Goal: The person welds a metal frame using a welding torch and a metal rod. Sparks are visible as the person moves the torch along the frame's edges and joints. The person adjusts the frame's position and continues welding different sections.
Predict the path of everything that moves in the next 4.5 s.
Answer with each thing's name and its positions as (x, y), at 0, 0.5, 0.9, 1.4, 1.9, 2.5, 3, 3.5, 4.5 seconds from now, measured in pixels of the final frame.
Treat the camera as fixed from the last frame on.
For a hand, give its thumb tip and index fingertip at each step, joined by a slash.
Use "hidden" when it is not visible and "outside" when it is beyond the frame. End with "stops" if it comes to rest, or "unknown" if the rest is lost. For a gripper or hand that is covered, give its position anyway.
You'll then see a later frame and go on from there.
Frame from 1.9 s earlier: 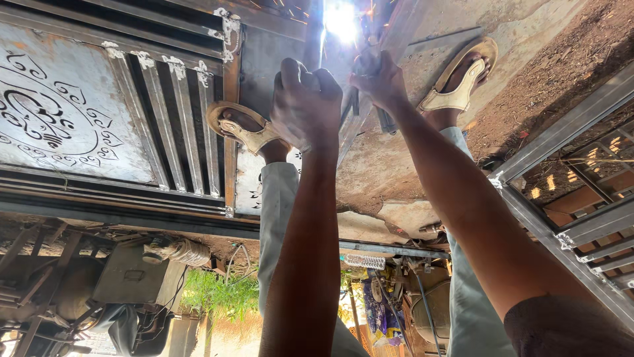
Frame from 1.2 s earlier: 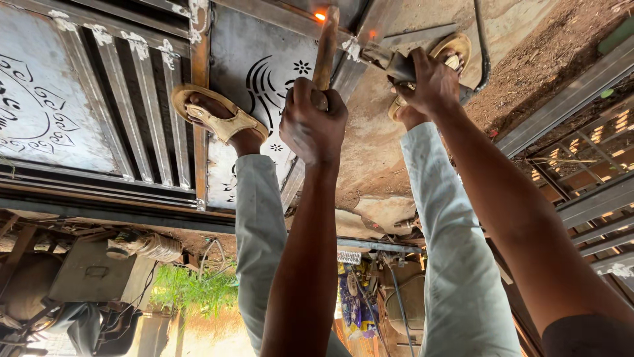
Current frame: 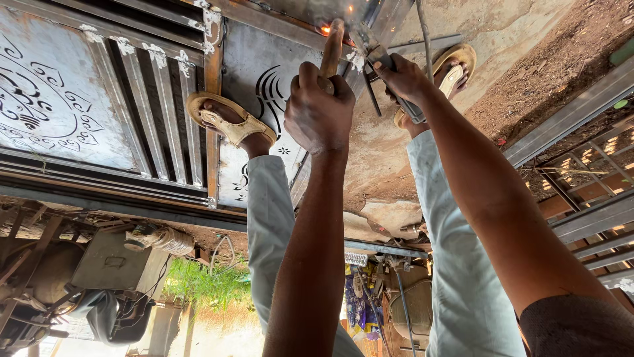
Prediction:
wooden-handled hammer: (329, 61) (328, 62) (326, 60) (326, 59) (324, 57) (356, 63) (371, 71) (320, 89) (274, 141)
welding electrode holder with cable: (386, 69) (386, 65) (385, 65) (383, 62) (382, 60) (560, 26) outside outside (416, 119)
short welding rod stub: (352, 40) (350, 38) (348, 33) (349, 33) hidden hidden hidden hidden outside
left hand: (329, 77)/(318, 79) (330, 76)/(318, 80) (331, 73)/(319, 77) (329, 73)/(318, 77) (329, 74)/(320, 77) (327, 77)/(320, 82) (321, 80)/(312, 87) (306, 102)/(304, 108) (287, 126)/(275, 128)
right hand: (375, 64)/(383, 73) (373, 64)/(384, 70) (373, 64)/(384, 72) (370, 62)/(383, 69) (369, 70)/(386, 58) (589, 8)/(569, 2) outside outside (385, 135)/(436, 101)

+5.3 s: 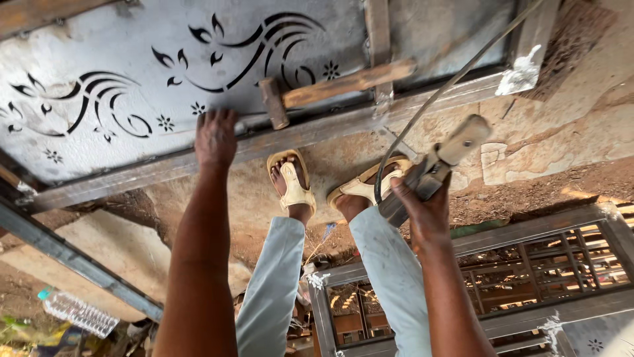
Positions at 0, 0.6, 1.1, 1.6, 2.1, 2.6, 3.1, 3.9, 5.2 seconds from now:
wooden-handled hammer: (327, 90) (327, 90) (327, 90) (327, 90) (327, 90) (291, 96) (296, 86) outside outside
welding electrode holder with cable: (432, 171) (406, 152) (427, 150) (425, 145) (418, 143) (488, 137) (529, 129) (581, 72) (476, 14)
long welding rod: (243, 116) (195, 194) (210, 181) (229, 165) (254, 143) outside outside outside outside
left hand: (227, 121)/(233, 113) (230, 165)/(235, 162) (330, 139)/(328, 139) (324, 125)/(317, 124) (334, 127)/(331, 113) (255, 80)/(217, 85) (258, 85)/(239, 95) outside outside
right hand: (395, 184)/(440, 154) (403, 185)/(394, 152) (429, 179)/(411, 155) (410, 175)/(417, 155) (401, 171)/(415, 149) (534, 128)/(484, 117) (561, 125)/(525, 118) (552, 94)/(588, 71) (457, 30)/(487, 13)

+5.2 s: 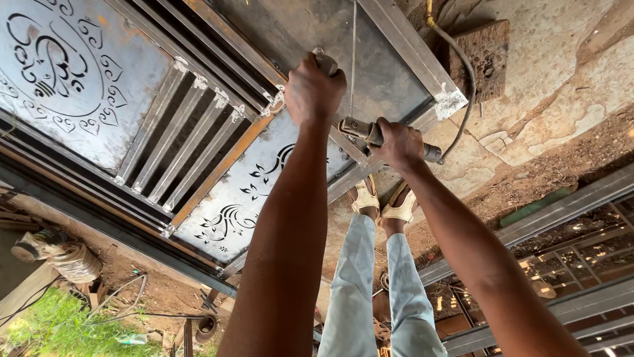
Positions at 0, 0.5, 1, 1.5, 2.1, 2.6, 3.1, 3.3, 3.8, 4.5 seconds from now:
wooden-handled hammer: (324, 62) (320, 60) (317, 58) (317, 58) (315, 55) (306, 48) (309, 51) (311, 53) (315, 55) (299, 54)
welding electrode holder with cable: (376, 134) (389, 130) (389, 142) (383, 145) (396, 127) (388, 131) (404, 146) (391, 144) (383, 137) (397, 118)
long welding rod: (354, 58) (361, 66) (357, 77) (363, 79) (373, 66) (360, 75) (364, 85) (360, 87) (356, 83) (360, 23)
left hand: (333, 74)/(320, 67) (327, 68)/(317, 62) (322, 63)/(313, 60) (325, 63)/(314, 59) (322, 60)/(312, 57) (311, 57)/(307, 56) (317, 60)/(308, 57) (318, 62)/(309, 59) (319, 61)/(313, 64) (307, 67)/(298, 59)
right hand: (369, 146)/(383, 131) (382, 141)/(394, 130) (389, 149)/(395, 137) (382, 151)/(389, 141) (376, 149)/(394, 134) (399, 145)/(398, 131) (408, 161)/(410, 136) (390, 159)/(398, 137) (381, 151)/(392, 129) (396, 137)/(401, 120)

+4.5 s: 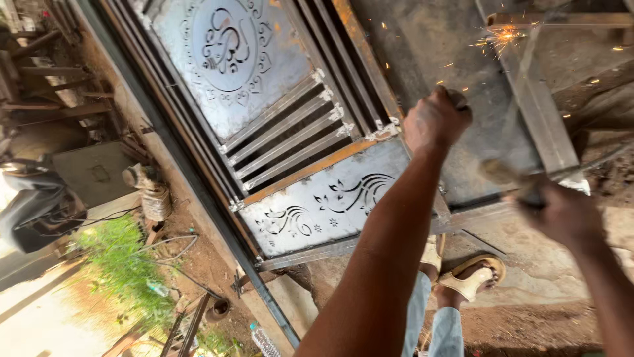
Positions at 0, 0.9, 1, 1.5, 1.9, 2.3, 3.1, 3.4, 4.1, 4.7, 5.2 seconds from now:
wooden-handled hammer: (455, 98) (472, 108) (477, 110) (475, 110) (466, 104) (459, 106) (466, 108) (472, 108) (472, 112) stops
welding electrode holder with cable: (523, 186) (492, 204) (491, 202) (493, 197) (598, 176) (520, 205) (515, 204) (511, 203) (514, 201) stops
long welding rod: (520, 89) (491, 133) (493, 132) (495, 131) (622, 112) (502, 134) (508, 138) (503, 138) (505, 141) stops
left hand: (462, 110)/(452, 102) (477, 117)/(463, 106) (478, 119)/(464, 107) (477, 116)/(465, 110) (467, 110)/(463, 107) (463, 115)/(457, 110) (469, 115)/(464, 109) (474, 115)/(466, 109) (473, 116)/(465, 119) stops
right hand: (515, 204)/(527, 190) (484, 216)/(503, 195) (484, 215)/(502, 195) (483, 207)/(503, 199) (616, 166)/(582, 174) (511, 217)/(531, 201) (504, 216)/(525, 203) (502, 216)/(523, 205) (504, 213)/(526, 201) stops

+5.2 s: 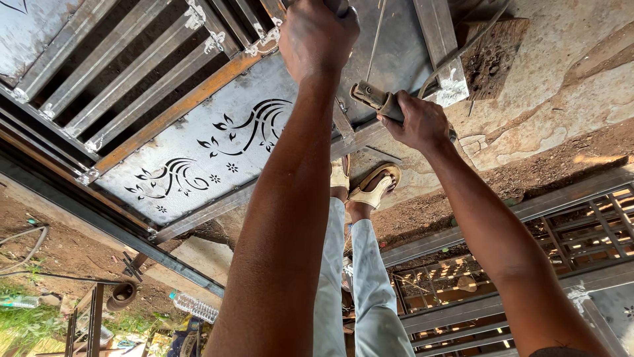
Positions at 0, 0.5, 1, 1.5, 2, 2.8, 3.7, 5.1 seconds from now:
wooden-handled hammer: (338, 6) (338, 5) (337, 3) (334, 4) (322, 21) (351, 95) (366, 93) (365, 97)
welding electrode holder with cable: (390, 105) (390, 104) (391, 102) (392, 102) (402, 134) (401, 132) (401, 130) (416, 128)
long welding rod: (376, 42) (377, 40) (378, 37) (383, 29) (387, 49) (389, 65) (394, 58) (405, 61)
left hand: (342, 13)/(333, 15) (344, 12)/(331, 12) (344, 11)/(329, 8) (343, 17)/(327, 11) (325, 39)/(313, 32) (359, 96)/(342, 101) (374, 104)/(357, 94) (376, 110)/(357, 95)
right hand: (384, 120)/(400, 104) (384, 119)/(400, 103) (382, 117)/(401, 100) (383, 116)/(402, 101) (395, 146)/(407, 125) (398, 148)/(411, 126) (395, 146)/(413, 118) (405, 140)/(425, 122)

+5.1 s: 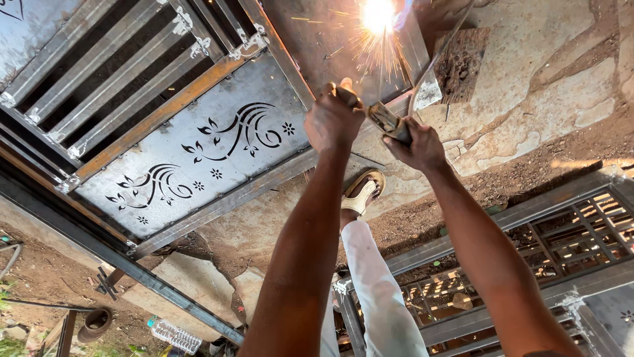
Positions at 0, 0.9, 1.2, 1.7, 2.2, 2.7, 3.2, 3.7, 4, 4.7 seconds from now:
wooden-handled hammer: (345, 94) (385, 98) (385, 104) (392, 106) (393, 105) (388, 102) (392, 102) (392, 103) (392, 104) (384, 106)
welding electrode holder with cable: (396, 127) (418, 159) (415, 159) (414, 153) (414, 152) (414, 151) (416, 149) (417, 149) (416, 156) (413, 159)
long welding rod: (381, 64) (394, 101) (397, 104) (397, 94) (399, 95) (399, 100) (402, 95) (401, 95) (397, 87) (403, 113)
left hand: (355, 105)/(337, 92) (389, 107)/(375, 101) (390, 112)/(378, 105) (393, 116)/(380, 102) (397, 112)/(382, 103) (391, 106)/(379, 101) (398, 111)/(379, 95) (396, 111)/(380, 98) (393, 108)/(382, 99) (389, 111)/(373, 101)
right hand: (387, 139)/(405, 122) (416, 176)/(426, 157) (411, 171)/(422, 156) (409, 167)/(421, 153) (408, 166)/(424, 150) (408, 165)/(422, 150) (409, 163)/(425, 149) (410, 162)/(424, 151) (410, 169)/(423, 154) (407, 172)/(422, 164)

